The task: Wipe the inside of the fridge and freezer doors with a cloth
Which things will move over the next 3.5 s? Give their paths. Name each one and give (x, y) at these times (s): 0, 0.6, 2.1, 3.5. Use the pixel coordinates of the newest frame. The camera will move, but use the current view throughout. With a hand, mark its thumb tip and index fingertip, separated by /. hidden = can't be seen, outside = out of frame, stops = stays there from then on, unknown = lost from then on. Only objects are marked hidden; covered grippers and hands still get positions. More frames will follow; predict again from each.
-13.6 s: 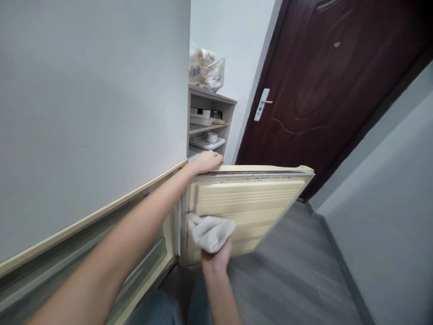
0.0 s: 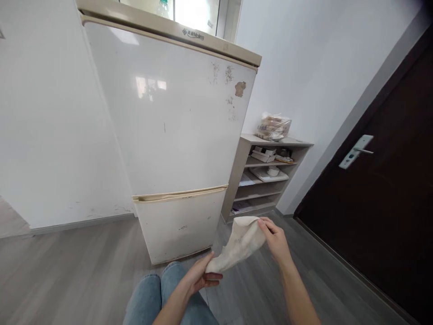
white cleaning cloth: (240, 242) (245, 239) (243, 221) (219, 246)
left hand: (213, 250)/(218, 260) (222, 229)/(221, 223) (205, 215)/(208, 215) (182, 225)/(191, 224)
right hand: (258, 221)/(254, 226) (276, 227)/(273, 221) (282, 225)/(287, 232) (262, 229)/(254, 228)

